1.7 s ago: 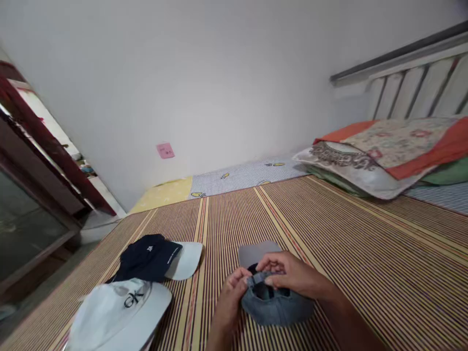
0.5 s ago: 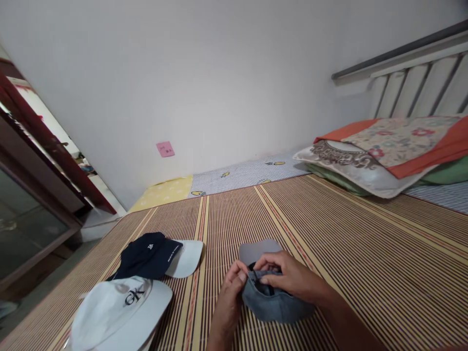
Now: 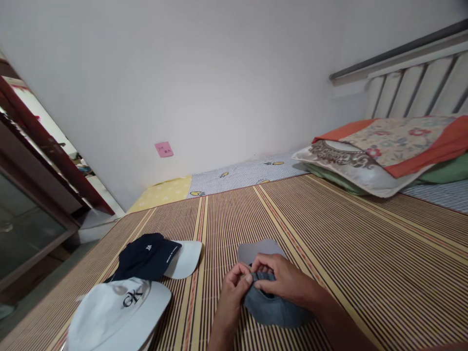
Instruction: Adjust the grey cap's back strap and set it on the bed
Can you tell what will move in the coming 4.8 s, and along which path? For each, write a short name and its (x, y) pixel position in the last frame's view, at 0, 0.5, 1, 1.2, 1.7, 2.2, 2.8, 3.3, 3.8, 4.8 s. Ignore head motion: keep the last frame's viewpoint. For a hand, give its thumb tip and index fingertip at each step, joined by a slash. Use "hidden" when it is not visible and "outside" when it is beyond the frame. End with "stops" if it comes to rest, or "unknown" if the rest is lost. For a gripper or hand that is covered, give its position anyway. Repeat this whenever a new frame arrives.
left hand: (251, 274)/(248, 282) (246, 271)/(243, 280) (252, 272)/(246, 281) (253, 273)/(249, 282) (255, 277)/(252, 282) (263, 286)/(259, 281) (264, 282)/(258, 286) (267, 282)/(259, 284) (263, 279)/(260, 285) (261, 277)/(256, 282)
right hand: (259, 285)/(253, 279) (266, 283)/(262, 276) (283, 283)/(272, 274) (283, 279)/(275, 274) (261, 282)/(249, 274) (260, 263)/(261, 264) (267, 275)/(266, 279) (273, 274)/(272, 277) (271, 278)/(269, 280) (270, 281)/(256, 277)

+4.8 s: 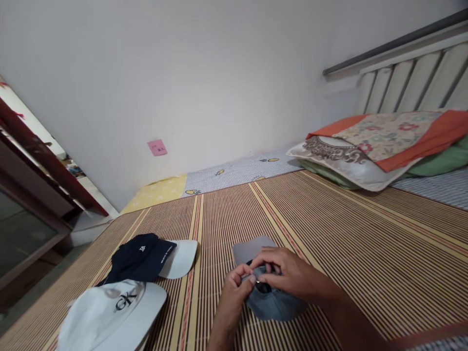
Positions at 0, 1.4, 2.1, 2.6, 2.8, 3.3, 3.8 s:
left hand: (255, 274)/(250, 280) (259, 274)/(251, 269) (260, 275)/(254, 270) (259, 272)/(258, 265) (259, 272)/(260, 266) stops
right hand: (264, 279)/(250, 275) (258, 266)/(257, 267) (266, 266)/(261, 267) (267, 267)/(261, 269) (268, 266)/(260, 269) (270, 264)/(260, 266) (273, 267)/(265, 271)

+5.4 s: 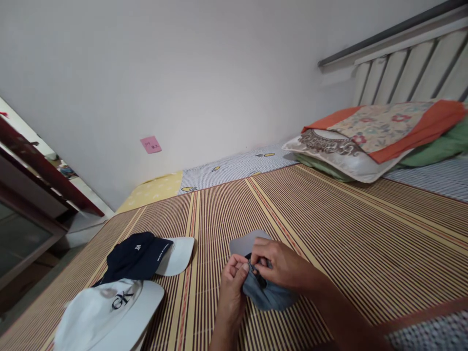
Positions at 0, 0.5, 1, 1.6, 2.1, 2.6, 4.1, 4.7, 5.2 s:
left hand: (248, 263)/(245, 265) (249, 264)/(248, 268) (249, 264)/(247, 269) (253, 267)/(251, 271) (247, 264)/(244, 268) (245, 266)/(239, 268) (248, 267)/(244, 266) (255, 272)/(252, 267) (256, 270)/(252, 262)
right hand: (262, 267)/(258, 271) (260, 264)/(254, 267) (259, 266)/(254, 268) (258, 267)/(257, 266) (258, 268)/(253, 268) (254, 275)/(244, 267) (267, 270)/(261, 267) (263, 264)/(260, 266) (263, 261)/(264, 263)

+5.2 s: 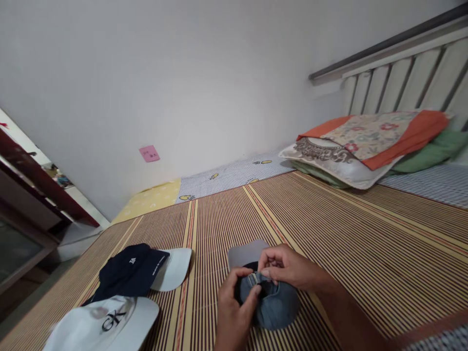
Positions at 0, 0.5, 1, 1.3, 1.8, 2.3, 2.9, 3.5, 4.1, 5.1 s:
left hand: (255, 284)/(251, 274) (255, 282)/(253, 275) (252, 279)/(250, 271) (256, 283)/(253, 275) (255, 280)/(251, 271) (257, 282)/(252, 273) (258, 284)/(254, 274) (257, 283)/(254, 273) (247, 276)/(247, 277) (249, 278)/(244, 292)
right hand: (262, 274)/(262, 276) (259, 272)/(261, 274) (260, 276)/(259, 277) (259, 276)/(260, 276) (257, 280)/(257, 274) (256, 279)/(259, 272) (257, 279)/(261, 273) (257, 274)/(256, 273) (262, 281)/(254, 272) (263, 285)/(256, 277)

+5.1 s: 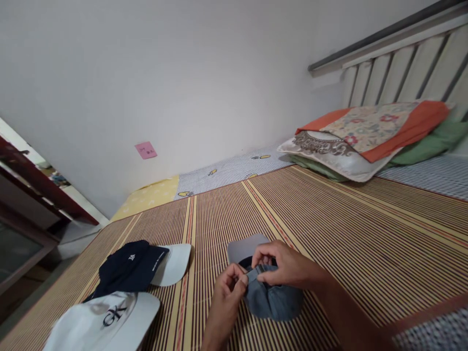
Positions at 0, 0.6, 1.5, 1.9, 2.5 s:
grey baseball cap: (268, 289) (259, 285) (270, 303) (270, 313) (264, 301)
left hand: (248, 272)/(243, 286) (236, 279)/(240, 286) (224, 305)/(249, 310) (237, 301)/(251, 320) (217, 296)/(230, 299)
right hand: (261, 278)/(255, 271) (270, 284)/(279, 279) (288, 257)/(287, 266) (283, 292)/(268, 289) (293, 261)/(274, 253)

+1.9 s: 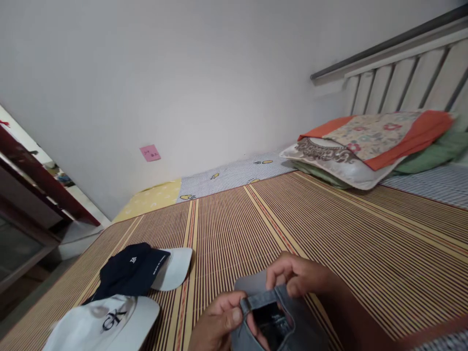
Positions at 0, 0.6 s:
grey baseball cap: (273, 322) (267, 309)
left hand: (240, 308)/(254, 328) (220, 301)/(232, 306)
right hand: (287, 299)/(271, 297) (297, 268)/(278, 260)

